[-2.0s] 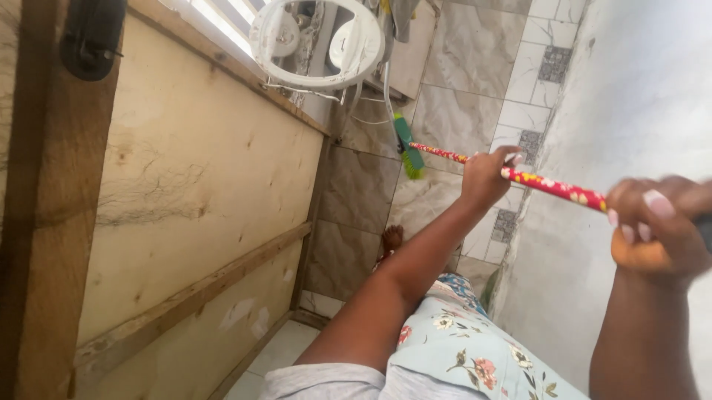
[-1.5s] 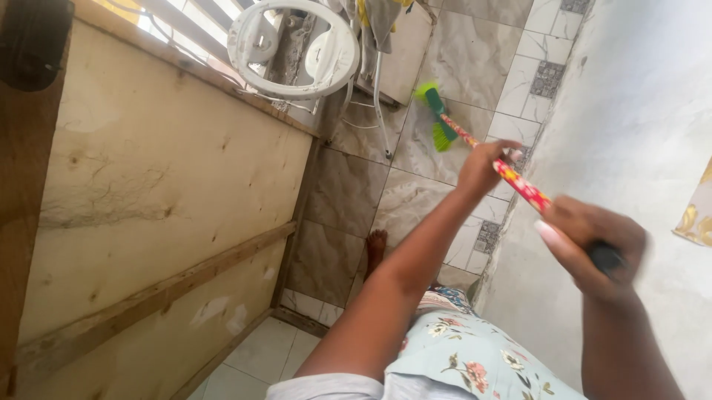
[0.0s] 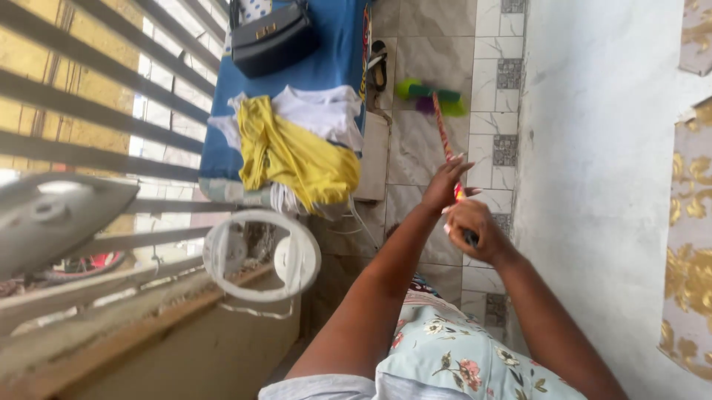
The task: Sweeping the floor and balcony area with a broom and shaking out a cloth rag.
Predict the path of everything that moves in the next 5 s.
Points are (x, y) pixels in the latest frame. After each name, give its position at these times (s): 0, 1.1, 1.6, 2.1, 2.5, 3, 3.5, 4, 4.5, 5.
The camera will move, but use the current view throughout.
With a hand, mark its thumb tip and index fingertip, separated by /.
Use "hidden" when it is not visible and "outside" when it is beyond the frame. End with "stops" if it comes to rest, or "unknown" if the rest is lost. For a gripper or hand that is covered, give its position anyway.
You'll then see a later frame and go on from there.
green broom with red floral handle: (454, 178) (519, 252) (552, 141) (557, 29) (517, 29) outside outside outside outside outside
left hand: (475, 189)/(471, 161) (582, 207)/(573, 214) (608, 149)/(574, 134) outside outside outside outside outside outside outside
right hand: (450, 232)/(457, 232) (490, 260)/(493, 271) (505, 150)/(506, 145) (511, 78)/(503, 74) (486, 56)/(478, 61) outside outside outside outside outside

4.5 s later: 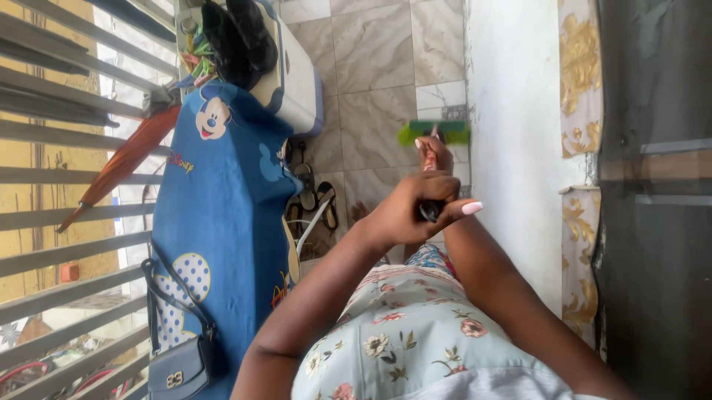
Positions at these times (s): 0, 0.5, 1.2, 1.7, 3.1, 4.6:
green broom with red floral handle: (431, 162) (356, 153) (317, 44) outside outside outside
left hand: (473, 210)/(436, 205) (336, 105)/(322, 121) (316, 53)/(288, 57) outside outside outside
right hand: (415, 148)/(417, 143) (363, 171)/(368, 160) (324, 59)/(331, 52) outside outside outside

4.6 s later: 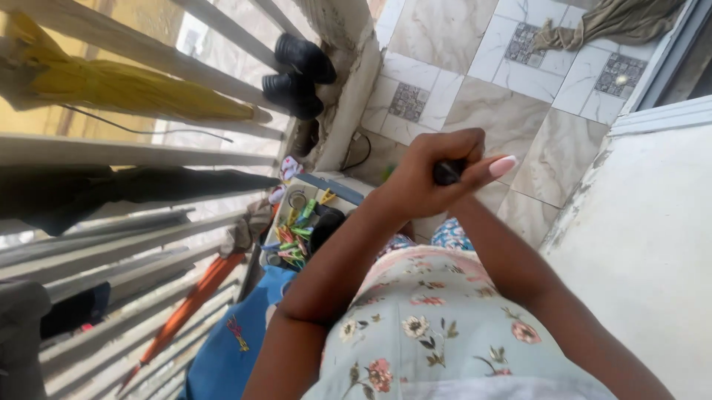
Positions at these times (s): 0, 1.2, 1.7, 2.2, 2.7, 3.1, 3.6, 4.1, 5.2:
green broom with red floral handle: (444, 172) (455, 74) (452, 88) (455, 60) (477, 75) outside (508, 41) outside outside
left hand: (500, 165)/(452, 173) (524, 26)/(474, 55) (539, 23)/(484, 66) (532, 11)/(489, 26) outside/(530, 27) outside outside outside outside
right hand: (413, 148)/(418, 141) (412, 64)/(405, 74) (411, 67)/(401, 83) (449, 94)/(441, 103) (455, 78)/(444, 86) (448, 24)/(442, 33) (495, 87)/(495, 80) outside outside

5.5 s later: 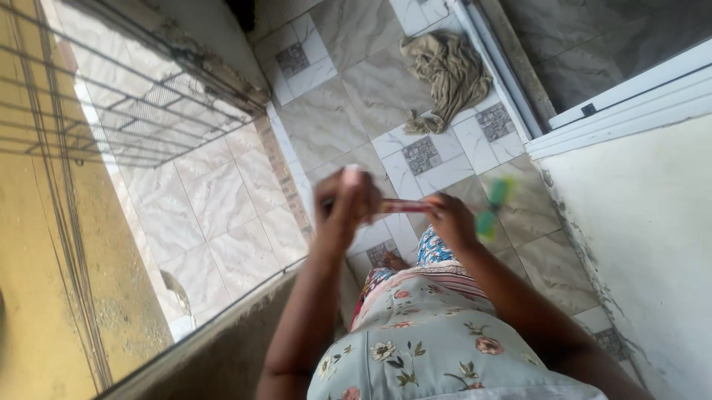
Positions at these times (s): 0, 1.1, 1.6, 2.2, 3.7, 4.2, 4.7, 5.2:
green broom with red floral handle: (412, 207) (424, 29) (368, 44) (372, 119) (365, 66) outside outside outside
beige cloth rag: (447, 76) (418, 60) (333, 56) (315, 66) stops
left hand: (358, 185)/(366, 210) outside outside (324, 74)/(339, 105) outside/(302, 25) outside outside outside
right hand: (426, 210)/(429, 203) (412, 61)/(404, 59) (352, 89)/(345, 88) (380, 136)/(373, 131) (387, 100)/(385, 89) (398, 13)/(397, 6) outside outside

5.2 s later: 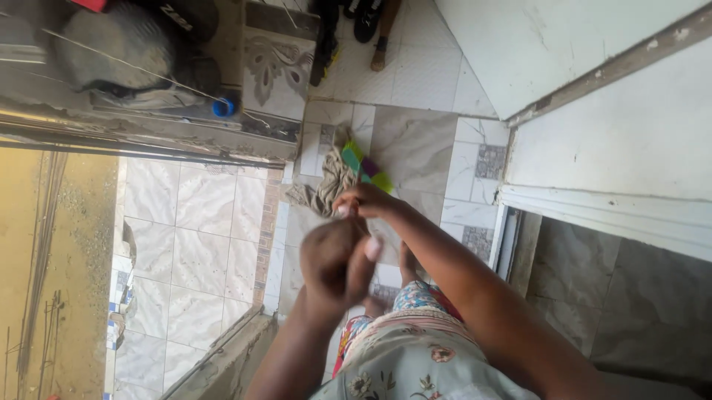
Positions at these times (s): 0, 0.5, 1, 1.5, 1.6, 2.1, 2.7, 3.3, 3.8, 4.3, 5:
green broom with red floral handle: (353, 206) (399, 154) (316, 194) (369, 181) (397, 169) (306, 228) (396, 195) (291, 266) (361, 272) (274, 323) (258, 294)
beige cloth rag: (332, 178) (332, 178) (332, 178) (332, 178) (332, 178) (307, 204) (304, 230) stops
left hand: (368, 236)/(357, 253) (311, 179)/(324, 204) (299, 213)/(304, 228) (316, 243)/(300, 229) (336, 213)/(335, 208) (285, 276)/(273, 274) (335, 259)/(334, 254) (258, 364)/(242, 363) (298, 345)/(293, 342) outside outside/(135, 399)
right hand: (354, 209)/(337, 203) (411, 142)/(415, 129) (308, 181)/(310, 175) (371, 163)/(378, 161) (401, 151)/(404, 149) (303, 222)/(307, 219) (398, 176)/(404, 172) (287, 252)/(291, 244) (361, 257)/(361, 253) (273, 311)/(277, 307) (253, 302)/(250, 288)

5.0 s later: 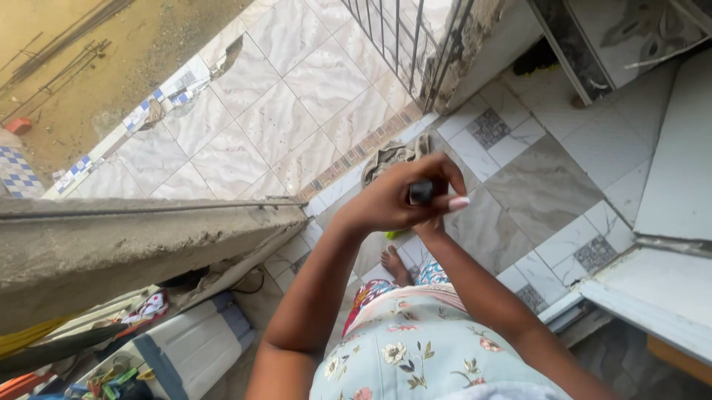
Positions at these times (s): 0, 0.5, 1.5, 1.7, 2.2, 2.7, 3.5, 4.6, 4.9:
green broom with red floral handle: (418, 196) (517, 67) (492, 139) stops
beige cloth rag: (392, 159) (392, 159) (392, 159) (392, 159) (395, 178) (324, 144) (338, 75) (350, 129) (339, 98)
left hand: (460, 212)/(456, 194) (477, 122)/(468, 89) (381, 192)/(378, 187) (380, 201)/(377, 197) (390, 195)/(388, 192) (376, 197)/(372, 193) (339, 186)/(334, 179) (333, 60)/(334, 59) (307, 27)/(304, 19)
right hand: (399, 198)/(403, 185) (477, 86)/(486, 103) (437, 195)/(441, 188) (435, 192)/(438, 187) (424, 179)/(435, 184) (349, 128)/(356, 133) (354, 53)/(360, 48) (384, 101)/(380, 89) (344, 66)/(331, 45)

